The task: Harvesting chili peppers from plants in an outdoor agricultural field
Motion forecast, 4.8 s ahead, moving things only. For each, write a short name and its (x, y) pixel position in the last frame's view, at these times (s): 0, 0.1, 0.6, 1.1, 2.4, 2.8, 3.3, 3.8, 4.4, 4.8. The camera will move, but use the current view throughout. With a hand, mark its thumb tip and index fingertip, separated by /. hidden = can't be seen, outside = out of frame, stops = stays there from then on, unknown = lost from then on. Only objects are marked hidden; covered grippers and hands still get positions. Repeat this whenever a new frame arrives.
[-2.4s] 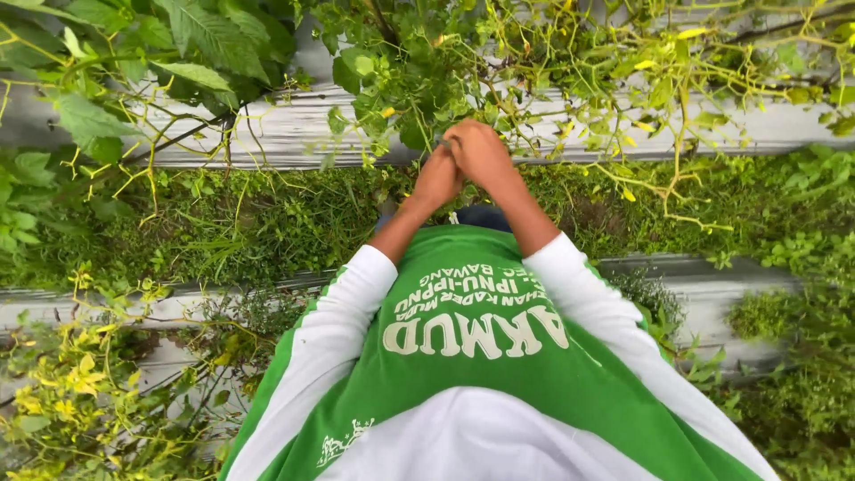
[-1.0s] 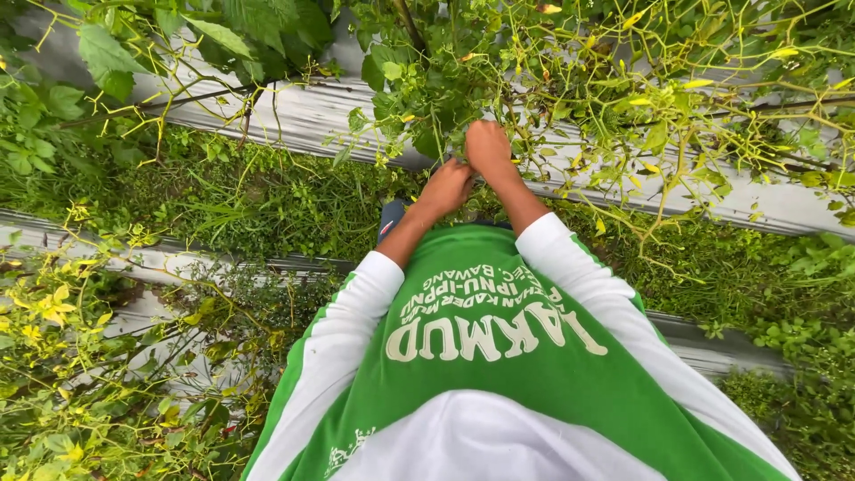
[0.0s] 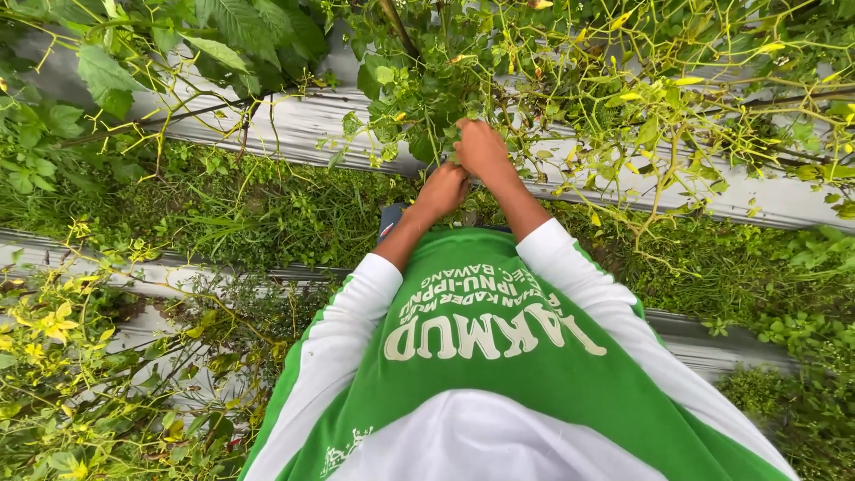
small orange chili pepper: (461, 57) (461, 57) (461, 57) (448, 92) (453, 129) (457, 136) (455, 139) (454, 142) hidden hidden
left hand: (467, 178)/(470, 171) (466, 178)/(470, 170) (459, 182)/(474, 163) (459, 181)/(474, 164) (453, 144)/(456, 133) (450, 145)/(456, 139) (451, 147)/(455, 144) (447, 148)/(454, 143) (456, 150)/(462, 147) (452, 135)/(466, 132)
right hand: (455, 147)/(457, 130) (447, 136)/(449, 124) (471, 83)/(475, 50) (466, 92)/(464, 84) (462, 141)/(462, 136) (471, 140)/(469, 138) (465, 148)/(462, 143) (468, 151)/(467, 154) (461, 148)/(463, 146) (466, 140)/(470, 135)

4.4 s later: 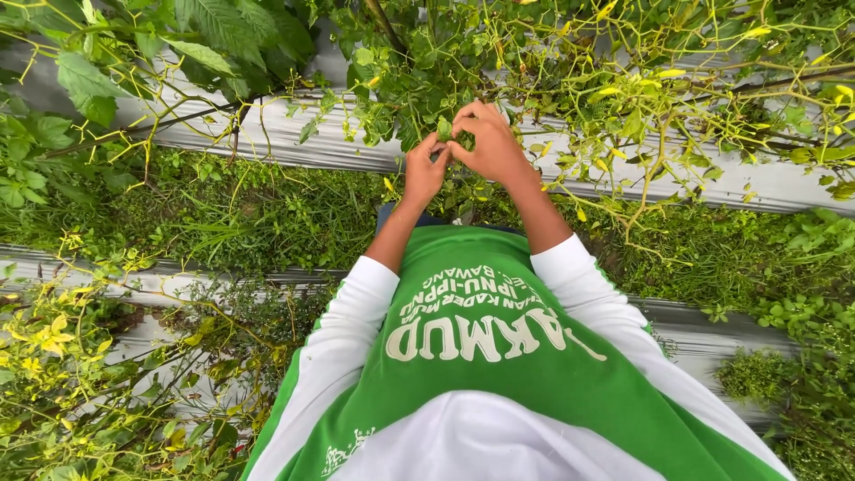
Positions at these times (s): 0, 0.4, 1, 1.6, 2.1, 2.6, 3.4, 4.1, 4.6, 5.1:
small yellow-green chili pepper: hidden hidden hidden (457, 160) (490, 163) (485, 160) (478, 158) (466, 152) (455, 156) (449, 151)
left hand: (448, 143)/(454, 140) (443, 129)/(457, 125) (454, 143)/(457, 134) (457, 153)/(464, 146) (475, 168)/(483, 166) (471, 167)/(479, 163) (461, 165)/(470, 162) (451, 157)/(459, 155) (439, 159)/(446, 159) (428, 156)/(438, 151)
right hand: (452, 141)/(454, 139) (457, 133)/(461, 128) (459, 136)/(463, 124) (486, 119)/(483, 109) (536, 83)/(527, 36) (525, 58)/(509, 42) (521, 56)/(507, 61) (490, 23)/(498, 21) (500, 35)/(491, 27) (497, 31)/(497, 25)

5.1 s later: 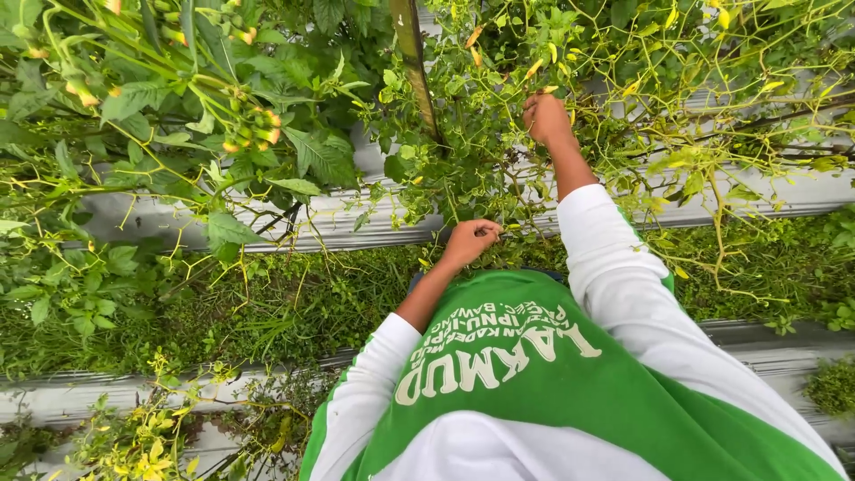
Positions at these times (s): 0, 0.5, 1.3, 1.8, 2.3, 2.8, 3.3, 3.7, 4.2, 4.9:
right hand: (525, 116)/(523, 111) (529, 113)/(525, 109) (532, 106)/(534, 99) (520, 96)/(518, 99) (519, 111)/(515, 102) (513, 119)/(506, 108) (512, 114)/(509, 104) (504, 108)/(510, 78) (484, 117)/(490, 112) (471, 104)/(486, 104)

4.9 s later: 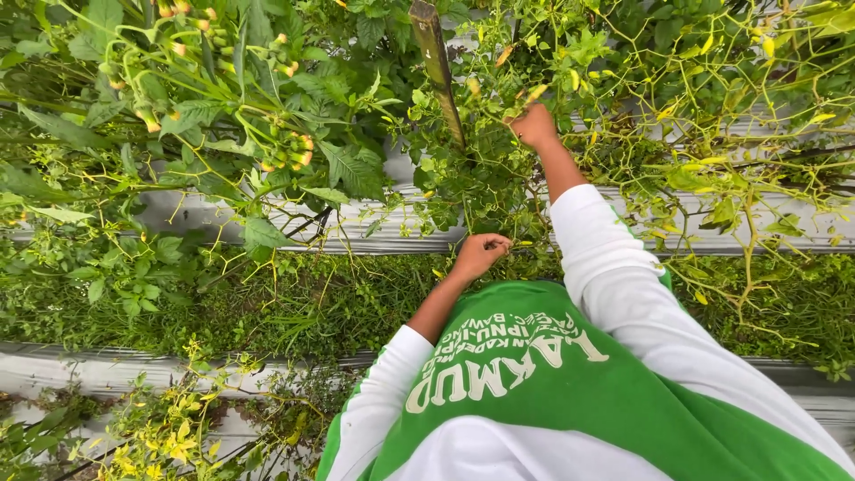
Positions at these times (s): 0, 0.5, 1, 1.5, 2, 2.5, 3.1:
right hand: (501, 120)/(515, 120) (505, 129)/(512, 112) (505, 130)/(512, 117) (517, 126)/(517, 121) (521, 120)/(523, 120) (525, 123)/(527, 124) (512, 128)/(522, 132)

